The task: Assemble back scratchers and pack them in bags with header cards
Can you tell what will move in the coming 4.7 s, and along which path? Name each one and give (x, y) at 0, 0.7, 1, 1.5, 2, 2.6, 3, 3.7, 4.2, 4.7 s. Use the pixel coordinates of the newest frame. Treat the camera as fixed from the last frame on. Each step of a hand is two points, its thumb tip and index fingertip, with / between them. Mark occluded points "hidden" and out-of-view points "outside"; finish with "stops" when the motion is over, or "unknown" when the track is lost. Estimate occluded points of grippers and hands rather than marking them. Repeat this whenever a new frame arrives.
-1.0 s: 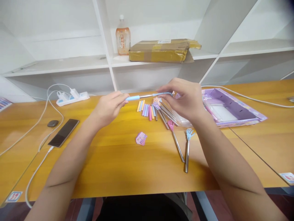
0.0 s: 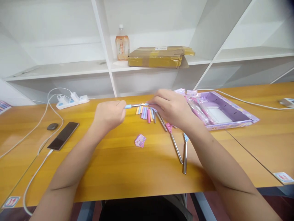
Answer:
blue back scratcher with blue grip: (138, 106) (144, 87) (144, 88) (152, 88) (146, 93) (147, 90) (146, 89) (136, 109) (137, 109) (142, 90)
left hand: (118, 108)/(119, 112) (89, 99)/(87, 102) (89, 99)/(86, 102) (89, 99)/(82, 103) (89, 100)/(88, 104) (88, 100)/(88, 103) (94, 99)/(97, 102) (122, 112)/(122, 116) (123, 111)/(122, 116) (89, 99)/(87, 103)
right hand: (152, 101)/(150, 105) (195, 78)/(197, 80) (194, 80)/(195, 82) (216, 77)/(216, 79) (203, 88)/(201, 87) (204, 83)/(201, 84) (195, 84)/(194, 84) (150, 105)/(147, 109) (147, 108)/(147, 111) (190, 83)/(190, 84)

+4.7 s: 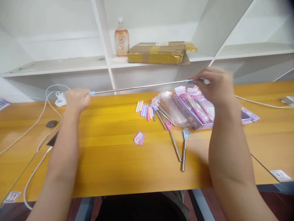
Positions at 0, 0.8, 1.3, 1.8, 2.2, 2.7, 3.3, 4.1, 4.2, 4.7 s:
blue back scratcher with blue grip: (142, 87) (147, 87) (157, 81) (151, 85) (136, 105) (135, 100) (146, 93) (143, 96) (144, 96) (139, 104)
left hand: (88, 96)/(85, 100) (86, 98)/(83, 101) (86, 93)/(86, 99) (105, 101)/(105, 107) (119, 108)/(117, 113) (115, 103)/(113, 110) (91, 102)/(89, 106) (92, 102)/(92, 106) (92, 102)/(92, 106) (121, 108)/(121, 113)
right hand: (192, 80)/(191, 81) (204, 80)/(204, 81) (223, 73)/(223, 69) (197, 75)/(190, 75) (149, 103)/(149, 108) (155, 98)/(153, 100) (197, 87)/(194, 86) (194, 92)/(193, 91) (195, 92)/(194, 92) (157, 99)/(157, 102)

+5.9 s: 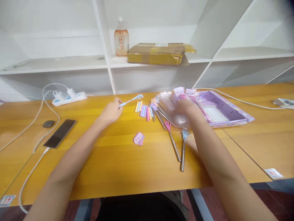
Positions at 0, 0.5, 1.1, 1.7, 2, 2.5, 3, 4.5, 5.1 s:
blue back scratcher with blue grip: (130, 101) (136, 100) (142, 94) (159, 88) (144, 111) (143, 106) (135, 101) (121, 97) (128, 99)
clear plastic bag: (171, 107) (154, 86) (133, 100) (108, 90) (100, 87) (107, 89) (107, 89) (120, 97) (125, 96)
left hand: (119, 107)/(121, 104) (134, 109)/(135, 112) (142, 110)/(141, 113) (117, 87)/(116, 94) (109, 82)/(109, 90) (120, 87)/(120, 93) (118, 87)/(116, 92) (131, 95)/(129, 99) (141, 109)/(141, 107)
right hand: (172, 113)/(175, 108) (155, 99)/(159, 95) (142, 105)/(142, 106) (156, 99)/(157, 97) (149, 117)/(151, 118) (148, 113)/(152, 113) (150, 115)/(151, 113) (145, 120)/(147, 106) (145, 115)/(146, 115)

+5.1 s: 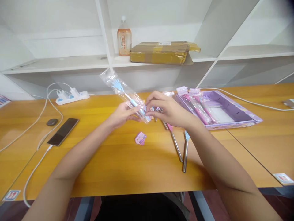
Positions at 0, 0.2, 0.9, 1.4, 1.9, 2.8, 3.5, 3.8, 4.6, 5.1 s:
blue back scratcher with blue grip: (129, 98) (129, 97) (133, 98) (133, 122) (128, 132) (131, 134) (132, 135) (132, 136) (137, 147) (137, 148)
clear plastic bag: (126, 95) (126, 95) (128, 90) (132, 117) (129, 125) (131, 130) (132, 130) (132, 131) (138, 144) (138, 146)
pink and purple header card: (141, 138) (141, 138) (141, 138) (141, 138) (141, 138) (141, 138) (141, 137) (144, 133) (146, 100) (146, 103)
left hand: (142, 108)/(142, 106) (147, 118)/(144, 108) (145, 119)/(143, 108) (126, 97)/(124, 95) (129, 92)/(124, 108) (130, 96)/(127, 103) (129, 95)/(125, 103) (129, 94)/(126, 103) (145, 114)/(143, 112) (144, 117)/(146, 111)
right hand: (146, 114)/(148, 114) (146, 113)/(147, 114) (142, 114)/(146, 113) (143, 139)/(144, 139) (145, 140)/(144, 138) (144, 136)/(140, 133) (146, 137)/(146, 136) (147, 132)/(146, 131) (146, 104)/(150, 102) (147, 105)/(152, 104)

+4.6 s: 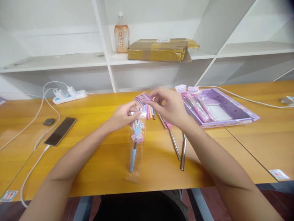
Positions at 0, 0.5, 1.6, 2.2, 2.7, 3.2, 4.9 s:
blue back scratcher with blue grip: (135, 146) (135, 147) (137, 145) (137, 142) (137, 144) (136, 141) (202, 71)
clear plastic bag: (136, 143) (136, 145) (138, 142) (138, 139) (137, 141) (136, 138) (210, 63)
pink and purple header card: (143, 99) (144, 102) (144, 108) (145, 108) (144, 111) (141, 111) (243, 25)
left hand: (143, 113)/(141, 111) (142, 116)/(144, 109) (147, 120)/(143, 101) (145, 119)/(148, 102) (144, 121)/(146, 110) (144, 119)/(142, 101) (114, 98)/(112, 96)
right hand: (144, 102)/(148, 101) (145, 104)/(150, 103) (149, 101)/(152, 106) (150, 98)/(153, 104) (149, 99)/(152, 103) (142, 110)/(146, 104) (190, 79)/(191, 81)

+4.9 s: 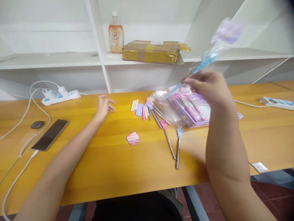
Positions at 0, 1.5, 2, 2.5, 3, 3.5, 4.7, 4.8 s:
blue back scratcher with blue grip: (193, 73) (196, 108) stops
clear plastic bag: (200, 66) (195, 106) stops
pink and purple header card: (228, 32) (185, 91) stops
blue-claw metal back scratcher: (178, 147) (178, 147) (178, 147) (178, 147) (179, 149) (188, 144) (164, 146) (165, 145)
light blue grip sleeve: (135, 106) (135, 106) (135, 106) (135, 106) (135, 103) (131, 105) (129, 151) (129, 150)
yellow grip sleeve: (132, 106) (132, 106) (126, 106) stops
left hand: (109, 99)/(106, 97) (130, 120)/(133, 109) (127, 116)/(128, 113) (131, 111)/(131, 108) (136, 107)/(132, 106) (129, 111)/(126, 113) (120, 155)/(114, 152) (120, 155)/(115, 152)
right hand: (182, 81)/(183, 83) (187, 98)/(192, 100) (174, 106)/(178, 108) unknown

